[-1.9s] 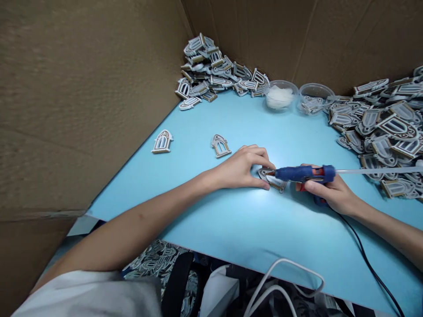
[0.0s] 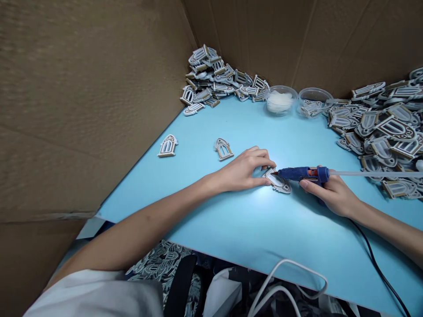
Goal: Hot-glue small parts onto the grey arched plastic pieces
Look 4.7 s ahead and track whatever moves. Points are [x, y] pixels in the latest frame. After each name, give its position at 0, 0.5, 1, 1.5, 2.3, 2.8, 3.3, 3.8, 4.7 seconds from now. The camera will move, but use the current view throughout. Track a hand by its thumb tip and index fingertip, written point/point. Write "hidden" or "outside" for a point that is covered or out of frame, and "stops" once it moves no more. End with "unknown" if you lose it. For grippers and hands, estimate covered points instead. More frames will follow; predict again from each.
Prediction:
blue hot glue gun: [305, 173] [305, 174] [306, 174] [322, 168] [320, 187] [325, 185] [325, 184] [295, 184] [295, 184]
grey arched plastic piece: [278, 181] [277, 182] [278, 182] [277, 182] [272, 121] hidden hidden hidden hidden
grey arched plastic piece: [223, 149] [223, 149] [223, 149] [223, 149] [223, 149] [223, 149] [223, 149] [236, 145] [265, 160]
left hand: [275, 183]/[276, 171] [275, 183]/[276, 171] [275, 184]/[276, 171] [275, 184]/[275, 172] [280, 124]/[273, 128] outside [251, 126]/[243, 128] [235, 162]/[239, 144] [264, 176]/[272, 150]
right hand: [298, 181]/[311, 195] [298, 180]/[313, 195] [298, 181]/[312, 194] [308, 173]/[305, 181] [295, 188]/[297, 172] [295, 188]/[297, 171] [301, 183]/[299, 172] [301, 128]/[298, 127] [286, 81]/[281, 82]

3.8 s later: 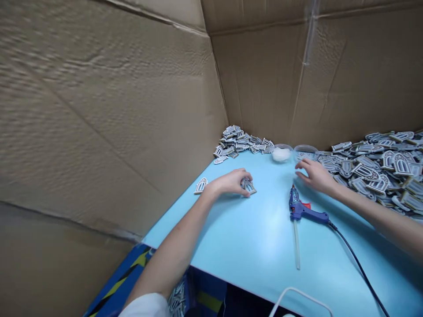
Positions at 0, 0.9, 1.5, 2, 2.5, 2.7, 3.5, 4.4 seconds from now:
blue hot glue gun: [296, 206] [296, 206] [296, 206] [296, 206] [296, 206] [296, 206] [296, 206] [301, 187]
grey arched plastic piece: [249, 186] [272, 196] [273, 199] [273, 199] [274, 200] stops
small translucent plastic insert: hidden [279, 145] [275, 164] [274, 182] [273, 195] [273, 197] [274, 200] hidden
left hand: [249, 198]/[251, 185] [272, 210]/[277, 189] [271, 179]/[269, 177] [277, 189]/[273, 187] [274, 213]/[278, 186] [274, 212]/[278, 186] [273, 212]/[278, 185] [274, 203]/[275, 198]
right hand: [296, 172]/[294, 171] [282, 142]/[279, 143] [276, 167]/[276, 166] [273, 181]/[276, 180] [272, 197]/[273, 197] [272, 197]/[274, 197] [272, 199]/[273, 198] [304, 199]/[303, 207]

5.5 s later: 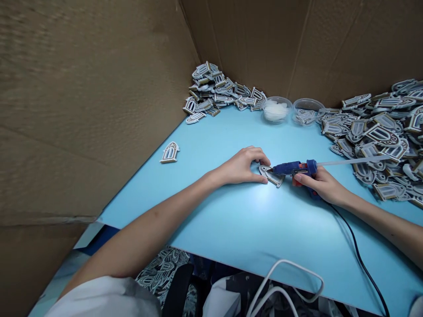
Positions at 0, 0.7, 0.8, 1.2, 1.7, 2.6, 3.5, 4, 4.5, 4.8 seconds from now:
blue hot glue gun: [296, 168] [295, 169] [295, 170] [296, 170] [324, 152] [300, 171] stops
right hand: [292, 175]/[296, 186] [293, 176]/[305, 188] [293, 175]/[305, 188] [291, 176]/[303, 189] [318, 153]/[308, 165] [295, 179]/[299, 187] [292, 182]/[305, 191] stops

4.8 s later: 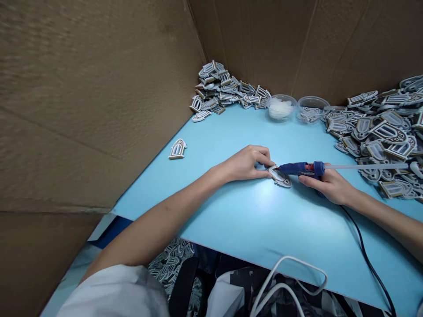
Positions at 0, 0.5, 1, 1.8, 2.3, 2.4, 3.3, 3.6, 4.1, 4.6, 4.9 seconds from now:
blue hot glue gun: [304, 169] [316, 158] [336, 170] [323, 170] [296, 166] stops
grey arched plastic piece: [280, 177] [279, 179] [334, 111] hidden hidden hidden hidden hidden hidden hidden hidden
grey arched plastic piece: [201, 115] [201, 115] [201, 115] [201, 115] [215, 123] [226, 128] [261, 164] [271, 178] stops
small translucent plastic insert: hidden hidden hidden hidden hidden hidden [291, 139] [285, 150] [278, 156] [271, 170] [271, 173]
left hand: [273, 176]/[278, 169] [270, 179]/[276, 172] [357, 108]/[327, 115] [215, 129]/[211, 117] [220, 129]/[221, 124] [227, 132]/[230, 128] [264, 166]/[272, 160] [271, 186]/[270, 175] [274, 163]/[275, 159] [265, 179]/[274, 158] [265, 177]/[276, 159]
right hand: [297, 178]/[308, 188] [301, 167]/[307, 163] [305, 175]/[304, 156] [305, 173]/[302, 160] [300, 119]/[295, 118] [294, 108]/[288, 108] [288, 143]/[298, 143] [285, 151]/[290, 153] [281, 156]/[279, 149] [278, 169]/[270, 170] [276, 172]/[270, 173]

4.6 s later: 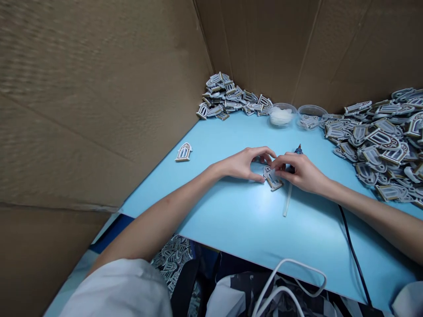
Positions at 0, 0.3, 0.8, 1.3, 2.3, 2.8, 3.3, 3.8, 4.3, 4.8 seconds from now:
blue hot glue gun: [295, 159] [295, 159] [295, 159] [295, 165] [301, 167] [300, 166] [300, 167] [300, 167] [317, 156] [313, 161]
left hand: [267, 181]/[275, 162] [267, 180]/[277, 162] [268, 180]/[276, 162] [268, 181]/[277, 162] [275, 184]/[274, 171] [276, 184]/[274, 171] [276, 184]/[274, 170] [276, 184]/[274, 170] [276, 182]/[281, 166] [272, 178]/[277, 168]
right hand: [279, 172]/[271, 173] [277, 175]/[272, 176] [275, 175]/[274, 178] [293, 174]/[298, 160] [296, 177]/[301, 186] [295, 177]/[310, 188] [296, 177]/[311, 188] [296, 177]/[312, 187] [312, 165]/[305, 175] [307, 169]/[306, 181]

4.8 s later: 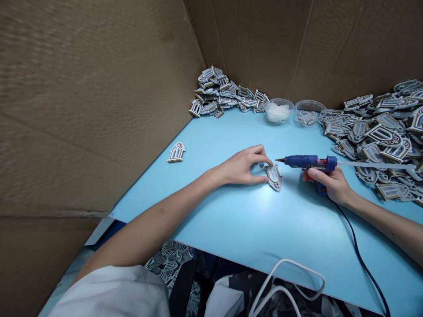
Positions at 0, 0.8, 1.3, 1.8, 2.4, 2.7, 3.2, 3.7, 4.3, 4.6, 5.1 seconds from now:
blue hot glue gun: [310, 162] [301, 171] [301, 170] [301, 171] [299, 167] [289, 171] [289, 168] [290, 170] [292, 167] [291, 170] [291, 170]
grey arched plastic piece: [274, 177] [276, 179] [276, 179] [277, 179] [271, 178] [260, 146] outside hidden hidden hidden hidden
grey arched plastic piece: [196, 107] [196, 107] [196, 107] [196, 107] [196, 107] [196, 107] hidden hidden [201, 118] [233, 148] [247, 147]
left hand: [268, 179]/[273, 168] [271, 180]/[274, 169] [272, 180]/[275, 169] [272, 180]/[274, 168] [264, 180]/[264, 171] [258, 148]/[253, 147] outside/[386, 24] [232, 128]/[227, 111] [217, 127]/[210, 122] [243, 145]/[239, 144] [250, 141]/[243, 137]
right hand: [304, 169]/[304, 180] [294, 177]/[304, 190] [294, 178]/[310, 190] [294, 178]/[309, 190] [299, 175]/[300, 168] [296, 183]/[292, 160] [295, 182]/[293, 161] [300, 180]/[294, 164] [297, 173]/[296, 160] [290, 126]/[286, 120] [268, 100]/[272, 97]

